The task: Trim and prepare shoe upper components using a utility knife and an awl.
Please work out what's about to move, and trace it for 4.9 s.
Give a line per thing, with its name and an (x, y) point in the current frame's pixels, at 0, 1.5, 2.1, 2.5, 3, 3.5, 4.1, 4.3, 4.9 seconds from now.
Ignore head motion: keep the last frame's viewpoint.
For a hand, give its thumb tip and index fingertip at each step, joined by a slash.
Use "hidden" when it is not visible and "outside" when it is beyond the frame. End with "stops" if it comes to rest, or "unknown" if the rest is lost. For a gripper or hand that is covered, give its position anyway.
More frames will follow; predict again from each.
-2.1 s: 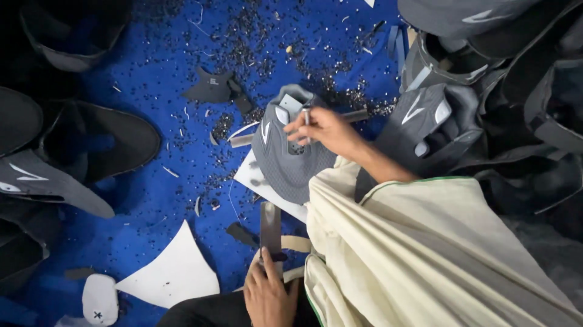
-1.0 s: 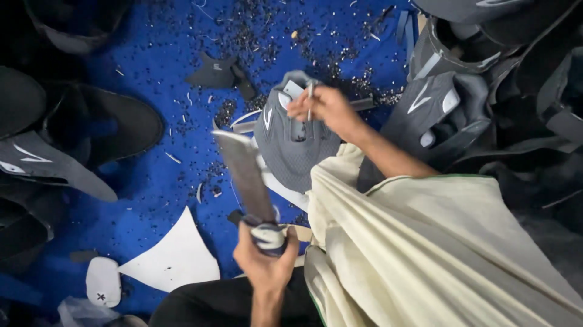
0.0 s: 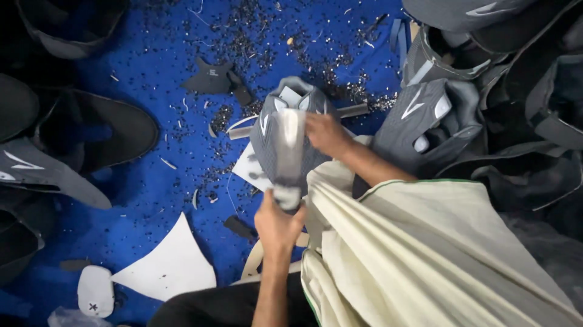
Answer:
flat steel blade with wrapped handle: (289, 165) (211, 214) (235, 186) (267, 180) (262, 171) (261, 168) (249, 186) (266, 239) (266, 239)
thin metal awl punch: hidden (278, 127) (284, 108) (283, 112) (281, 118) (278, 109) (303, 78) (330, 104) (437, 126)
left hand: (298, 208)/(280, 202) (273, 248)/(247, 243) (278, 223)/(254, 220) (285, 214)/(268, 212) (285, 206)/(263, 200) (286, 202)/(267, 195) (278, 226)/(258, 217) (263, 281)/(232, 260) (233, 68)/(217, 66)
right hand: (298, 121)/(290, 118) (273, 128)/(268, 129) (276, 117)/(272, 119) (280, 128)/(272, 124) (280, 113)/(276, 110) (281, 107)/(277, 104) (297, 81)/(289, 81) (330, 93)/(315, 100) (418, 128)/(430, 103)

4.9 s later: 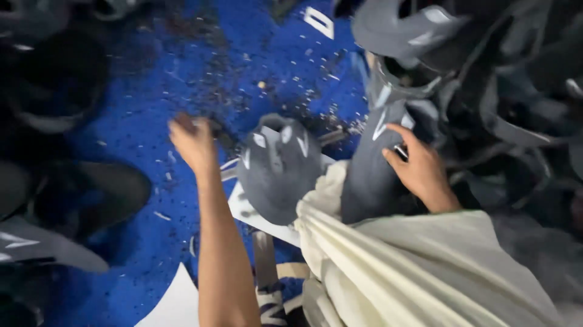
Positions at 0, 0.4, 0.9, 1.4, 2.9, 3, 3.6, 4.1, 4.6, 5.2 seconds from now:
flat steel blade with wrapped handle: (267, 277) (267, 277) (267, 277) (267, 277) (263, 294) (233, 281) (247, 245) (275, 217) outside (268, 224)
thin metal awl punch: (401, 152) (395, 136) (277, 173) (263, 87) (274, 172) (274, 176) (275, 151) (276, 156) (277, 162) (278, 163)
grey shoe upper with white logo: (280, 168) (252, 132) hidden hidden hidden hidden hidden hidden hidden hidden
grey shoe upper with white logo: (387, 159) (360, 144) (271, 214) (240, 115) (270, 187) stops
left hand: (211, 127)/(196, 127) (207, 128)/(189, 121) (265, 226)/(259, 205) (221, 141)/(221, 121) outside/(253, 305) outside/(234, 302) (286, 274)/(267, 272) (295, 260)/(275, 256) (282, 266)/(260, 265) (288, 249)/(263, 241)
right hand: (385, 156)/(390, 133) (371, 149)/(376, 131) (271, 187)/(262, 182) (263, 102)/(251, 87) (275, 177)/(270, 176) (278, 181)/(267, 176) (274, 152)/(272, 157) (280, 175)/(269, 173) (277, 166)/(272, 167) (277, 159)/(267, 158)

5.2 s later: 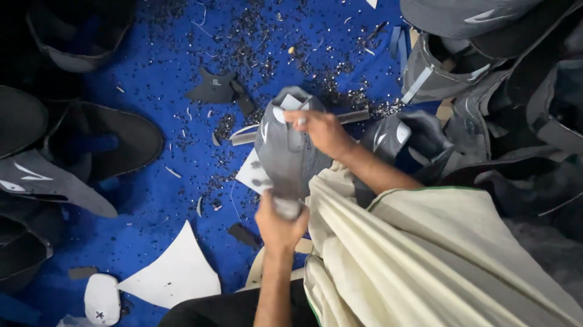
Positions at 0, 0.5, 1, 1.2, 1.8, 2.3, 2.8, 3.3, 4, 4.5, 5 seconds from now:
flat steel blade with wrapped handle: (287, 177) (229, 299) (244, 200) (196, 240) (254, 195) (263, 185) (267, 179) (269, 168) (260, 183) (270, 252) (270, 252)
thin metal awl punch: (302, 122) (304, 98) (294, 98) (277, 128) (285, 112) (282, 128) (281, 126) (284, 114) (288, 95) (401, 135) (418, 108)
grey shoe upper with white logo: (405, 145) (405, 145) (405, 145) (405, 145) (405, 145) (405, 145) (405, 145) (405, 145) (405, 145) (405, 149) (403, 84)
left hand: (301, 209)/(277, 197) (275, 260)/(249, 256) (283, 232)/(260, 230) (276, 274)/(248, 262) (282, 230)/(262, 228) (284, 216)/(266, 212) (286, 214)/(270, 208) (285, 212)/(263, 204) (281, 222)/(262, 212) (271, 151)/(245, 143) (243, 145)/(227, 119)
right hand: (301, 118)/(292, 114) (299, 97)/(297, 99) (288, 99)/(284, 102) (273, 132)/(269, 134) (277, 126)/(275, 128) (278, 126)/(272, 124) (281, 123)/(274, 120) (277, 122)/(271, 120) (287, 90)/(280, 92) (393, 140)/(388, 136) (388, 112)/(417, 76)

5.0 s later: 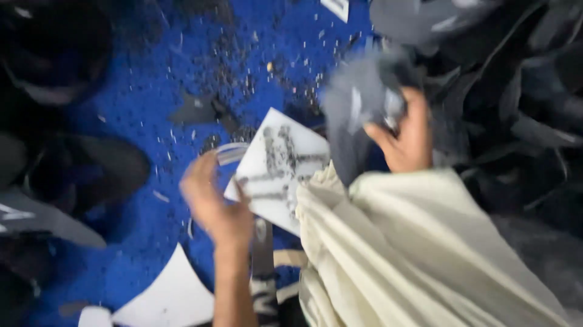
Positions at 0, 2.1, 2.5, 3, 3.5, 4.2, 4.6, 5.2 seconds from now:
thin metal awl punch: (392, 121) hidden hidden hidden hidden hidden hidden (365, 137)
grey shoe upper with white logo: (364, 109) (261, 241) (261, 243) (259, 210) (240, 88) (273, 157) (275, 163) (275, 163)
left hand: (223, 171)/(203, 148) (244, 250)/(236, 236) (246, 260)/(239, 240) (225, 227)/(218, 211) (216, 101)/(214, 83) (288, 222)/(287, 203) (264, 185)/(233, 169) (258, 184)/(240, 164)

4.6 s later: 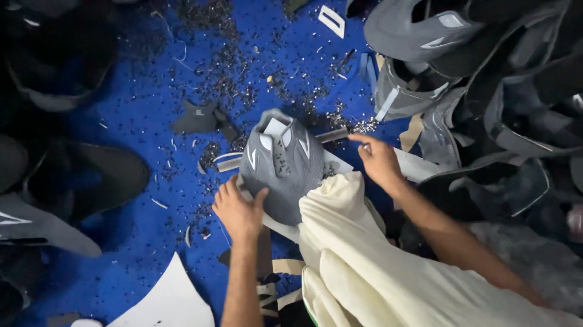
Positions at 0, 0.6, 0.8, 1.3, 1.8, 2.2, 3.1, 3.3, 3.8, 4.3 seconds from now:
flat steel blade with wrapped handle: (265, 277) (265, 277) (265, 277) (262, 262) (233, 252) (277, 226) (247, 218) outside outside (216, 217)
thin metal awl punch: hidden (364, 145) (366, 131) (290, 152) (287, 162) (292, 158) (288, 129) (286, 137) (287, 130) (287, 121)
left hand: (266, 190)/(236, 173) (260, 189)/(243, 169) (259, 193)/(231, 174) (282, 297)/(247, 272) (285, 317)/(237, 282) (296, 261)/(276, 254) (284, 258)/(261, 253) (270, 279)/(239, 280) (280, 258)/(253, 256) (280, 256)/(257, 256)
right hand: (355, 146)/(346, 135) (355, 142)/(351, 142) (359, 128)/(354, 122) (286, 154)/(284, 154) (286, 164)/(281, 163) (286, 156)/(281, 156) (283, 132)/(279, 137) (285, 142)/(277, 144) (282, 129)/(278, 132) (284, 113)/(280, 119)

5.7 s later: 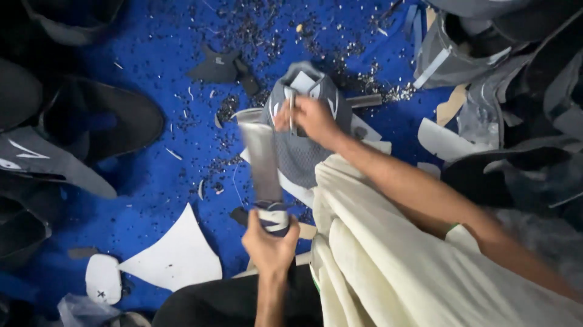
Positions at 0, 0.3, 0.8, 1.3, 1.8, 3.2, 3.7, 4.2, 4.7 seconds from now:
flat steel blade with wrapped handle: (264, 174) (226, 299) (221, 299) (188, 295) (227, 166) (279, 239) stops
thin metal awl punch: (291, 113) (290, 106) (293, 93) (296, 83) (298, 66) (340, 174) (350, 130) (343, 1) hidden
grey shoe upper with pale blue lining: hidden hidden hidden hidden hidden (332, 96) (291, 131) (296, 12) (304, 114)
left hand: (295, 214)/(273, 210) (287, 244)/(259, 245) (283, 229)/(243, 224) (283, 236)/(259, 234) (288, 212)/(259, 209) (207, 113)/(216, 95) (263, 165)/(242, 140) (254, 40)/(254, 12) (278, 156)/(288, 132)
right hand: (287, 115)/(280, 115) (286, 109)/(281, 110) (286, 93)/(283, 95) (288, 81)/(286, 84) (291, 65)/(289, 70) (354, 157)/(344, 154) (325, 141)/(337, 122) (329, 23)/outside (351, 108)/(328, 85)

